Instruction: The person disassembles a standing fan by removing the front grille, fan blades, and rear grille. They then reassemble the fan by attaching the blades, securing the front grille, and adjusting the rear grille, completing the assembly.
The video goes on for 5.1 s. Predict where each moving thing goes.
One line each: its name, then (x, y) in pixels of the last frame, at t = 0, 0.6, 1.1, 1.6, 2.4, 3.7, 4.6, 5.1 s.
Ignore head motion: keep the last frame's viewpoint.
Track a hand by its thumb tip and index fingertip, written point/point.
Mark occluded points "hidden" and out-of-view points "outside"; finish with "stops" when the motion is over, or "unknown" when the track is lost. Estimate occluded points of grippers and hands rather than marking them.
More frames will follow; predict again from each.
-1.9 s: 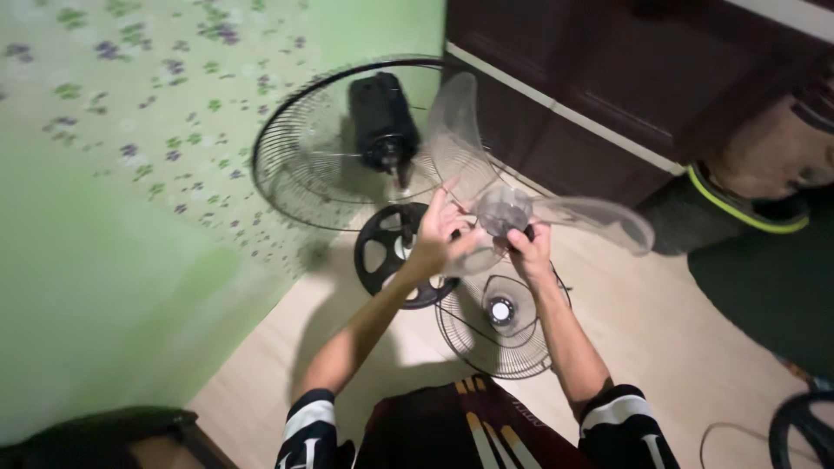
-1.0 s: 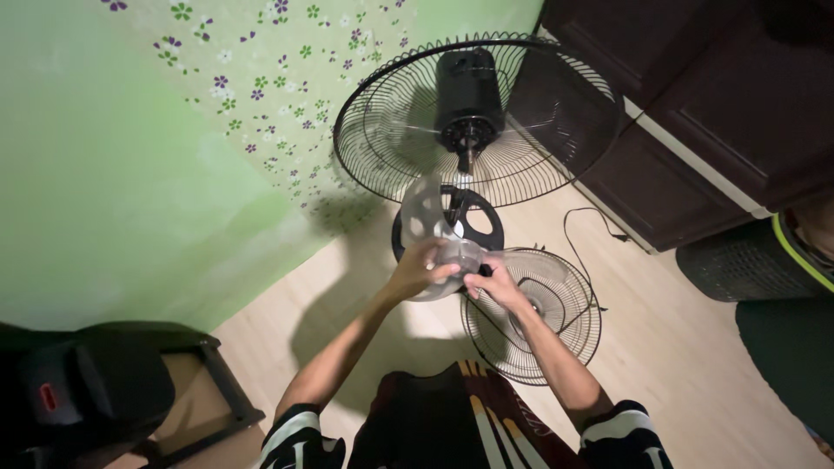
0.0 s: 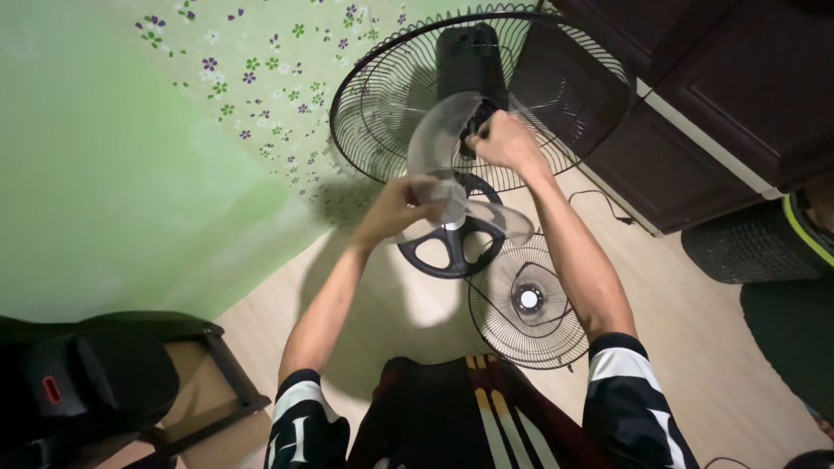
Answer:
clear plastic fan blade: (447, 201) (453, 185) (459, 183) (472, 219) (490, 177) (504, 165) (498, 175) (473, 183)
black blade cap nut: hidden hidden hidden (504, 223) (527, 186) (540, 177) (511, 202) (484, 214)
left hand: (439, 213)/(448, 192) (449, 196)/(453, 175) (455, 190)/(462, 168) (470, 233)/(465, 214) (459, 163)/(467, 167) (469, 161)/(472, 170) (466, 165)/(473, 169) (464, 203)/(468, 181)
right hand: (469, 141)/(483, 141) (473, 139)/(483, 156) (487, 133)/(494, 150) (481, 242)/(477, 214) (506, 192)/(504, 172) (526, 182)/(526, 158) (516, 189)/(504, 168) (490, 200)/(486, 186)

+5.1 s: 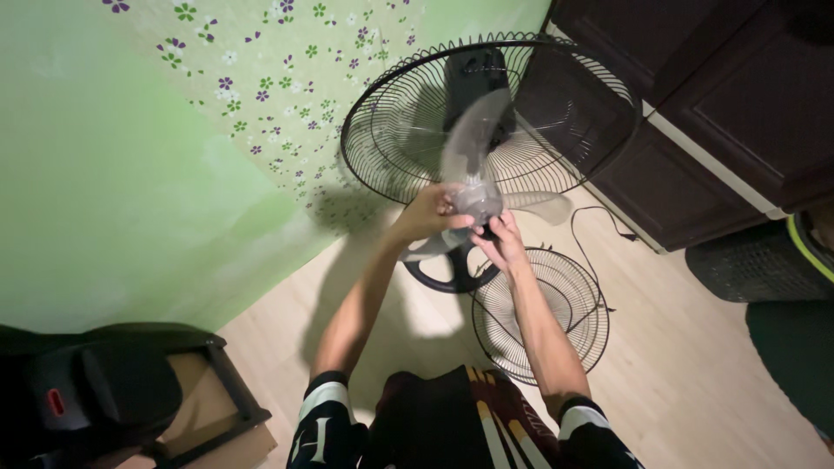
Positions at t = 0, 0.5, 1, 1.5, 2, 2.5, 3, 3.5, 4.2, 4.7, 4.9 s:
clear plastic fan blade: (477, 202) (477, 231) (481, 199) (481, 190) (480, 191) (494, 230) (507, 208) (504, 201) (489, 222) (481, 195) (480, 191)
black blade cap nut: (487, 232) (514, 231) (516, 200) (515, 188) (518, 190) (539, 231) (547, 214) (544, 208) (526, 223) (517, 195) (517, 193)
left hand: (467, 223)/(472, 200) (472, 243)/(477, 218) (475, 212)/(474, 185) (473, 203)/(473, 176) (472, 205)/(473, 178) (466, 233)/(471, 212) (475, 180)/(489, 182) (471, 187)/(481, 188) (473, 185)/(487, 189) (470, 215)/(474, 184) (472, 208)/(470, 181)
right hand: (494, 219)/(489, 204) (490, 245)/(492, 224) (490, 214)/(492, 194) (490, 203)/(495, 189) (491, 205)/(494, 181) (514, 246)/(513, 225) (522, 226)/(523, 214) (524, 219)/(515, 204) (503, 238)/(503, 215) (492, 208)/(497, 197) (492, 206)/(496, 194)

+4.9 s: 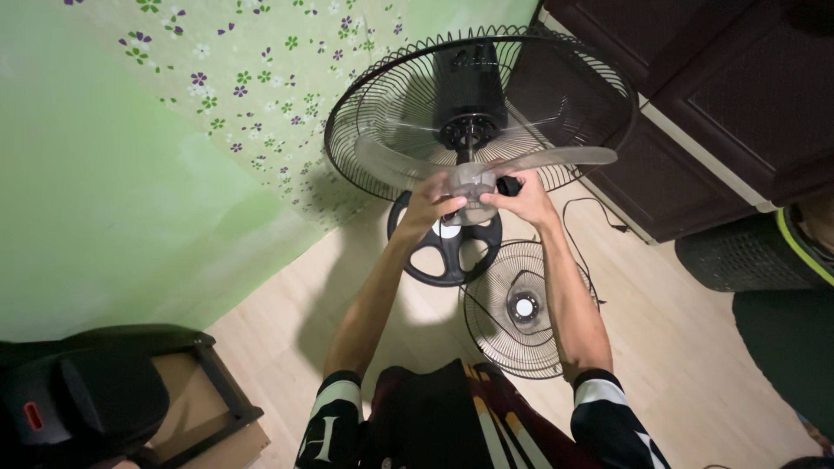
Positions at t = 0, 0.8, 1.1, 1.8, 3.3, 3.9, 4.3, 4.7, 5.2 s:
clear plastic fan blade: (470, 185) (472, 179) (472, 176) (472, 168) (471, 157) (467, 152) (473, 158) stops
black blade cap nut: (508, 186) (507, 180) (509, 178) (507, 175) hidden (493, 201) (483, 215) (471, 191) (465, 182)
left hand: (462, 202)/(461, 174) (461, 197)/(466, 167) (463, 195)/(465, 165) (462, 184)/(456, 159) (460, 161)/(478, 165) (458, 158)/(481, 171) (479, 232)/(477, 217) (479, 201)/(470, 181) (470, 196)/(461, 176)
right hand: (483, 200)/(487, 188) (483, 195)/(484, 175) (483, 195)/(486, 171) (482, 182)/(490, 158) (464, 176)/(476, 183) (472, 191)/(484, 193) (467, 222)/(483, 204) (474, 205)/(481, 180) (469, 199)/(474, 171)

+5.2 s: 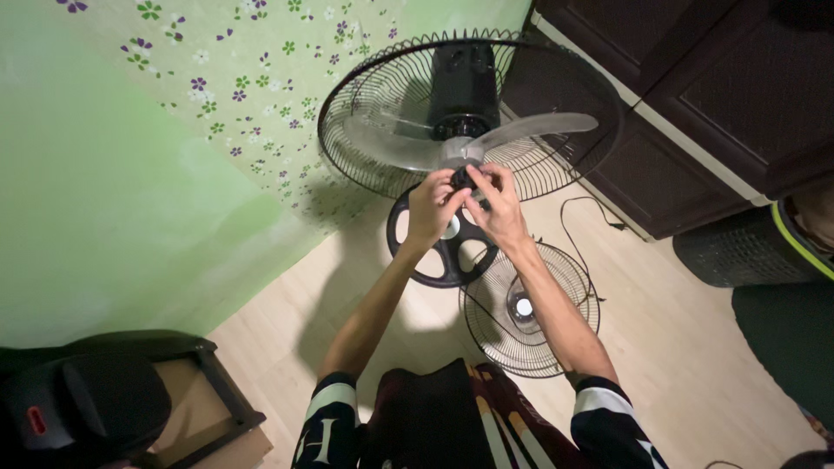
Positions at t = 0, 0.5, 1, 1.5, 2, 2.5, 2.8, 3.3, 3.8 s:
left hand: (467, 195)/(457, 174) (469, 196)/(463, 176) (466, 192)/(456, 167) (469, 192)/(460, 160) (470, 190)/(457, 157) stops
right hand: (465, 197)/(470, 169) (467, 200)/(471, 172) (467, 202)/(464, 178) (466, 197)/(484, 176) (475, 206)/(488, 196) (480, 216)/(492, 178) (475, 225)/(475, 201) (467, 211)/(464, 177) (468, 208)/(473, 180)

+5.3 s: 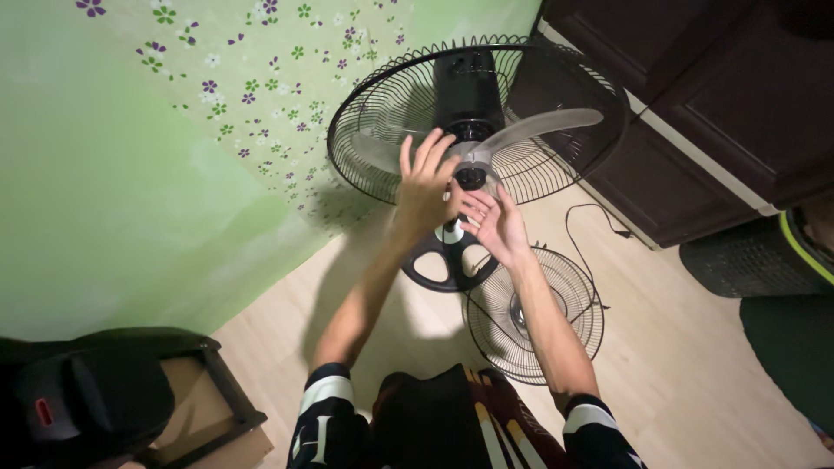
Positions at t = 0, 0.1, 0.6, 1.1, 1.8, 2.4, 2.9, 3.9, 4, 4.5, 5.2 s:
clear plastic fan blade: (472, 156) (471, 154) (472, 156) (469, 152) (470, 153) (472, 150) (472, 156) (472, 159) (470, 159) (454, 167) (454, 167)
black blade cap nut: (470, 177) (471, 175) (471, 175) (470, 171) (471, 172) (471, 170) (472, 176) (470, 178) (471, 179) (454, 188) (454, 188)
left hand: (451, 181)/(455, 156) (444, 175)/(454, 152) (446, 162)/(451, 143) (440, 156)/(448, 140) (444, 156)/(450, 139) (444, 156)/(450, 138) (443, 160)/(450, 140) (445, 162)/(456, 144) (443, 168)/(451, 142) (475, 262)/(489, 251) (475, 314)/(484, 308)
right hand: (500, 185)/(467, 191) (518, 189)/(484, 185) (532, 196)/(507, 201) (496, 163)/(468, 181) (491, 176)/(457, 189) (490, 169)/(452, 178) (488, 167)/(460, 183) (477, 167)/(465, 194) (480, 178)/(452, 199) (541, 273)/(536, 280) (509, 386)/(509, 386)

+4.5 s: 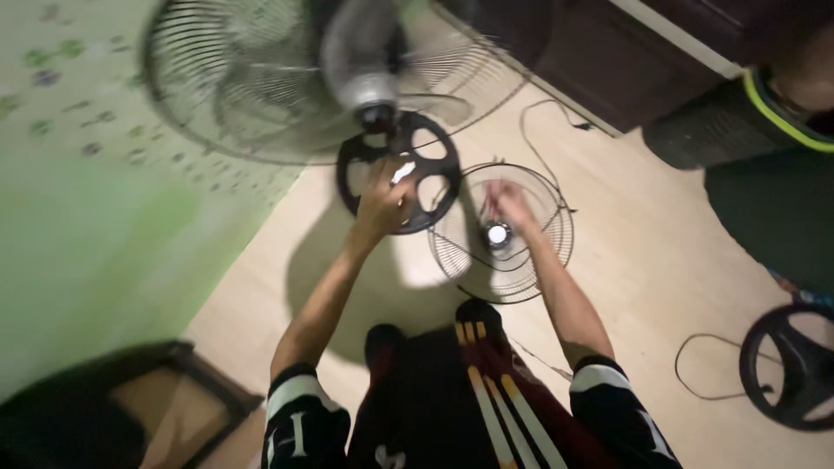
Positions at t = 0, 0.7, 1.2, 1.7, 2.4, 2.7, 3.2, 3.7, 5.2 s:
front wire grille with white badge: (498, 234) (498, 234) (492, 235) (514, 400) (151, 232) (94, 162) outside outside hidden
left hand: (407, 189)/(421, 173) (424, 242)/(432, 235) (455, 229)/(464, 211) (465, 246)/(460, 224) outside outside outside outside outside
right hand: (489, 184)/(484, 192) (475, 300)/(475, 300) (491, 247)/(487, 241) (547, 236)/(540, 233) outside outside outside outside outside

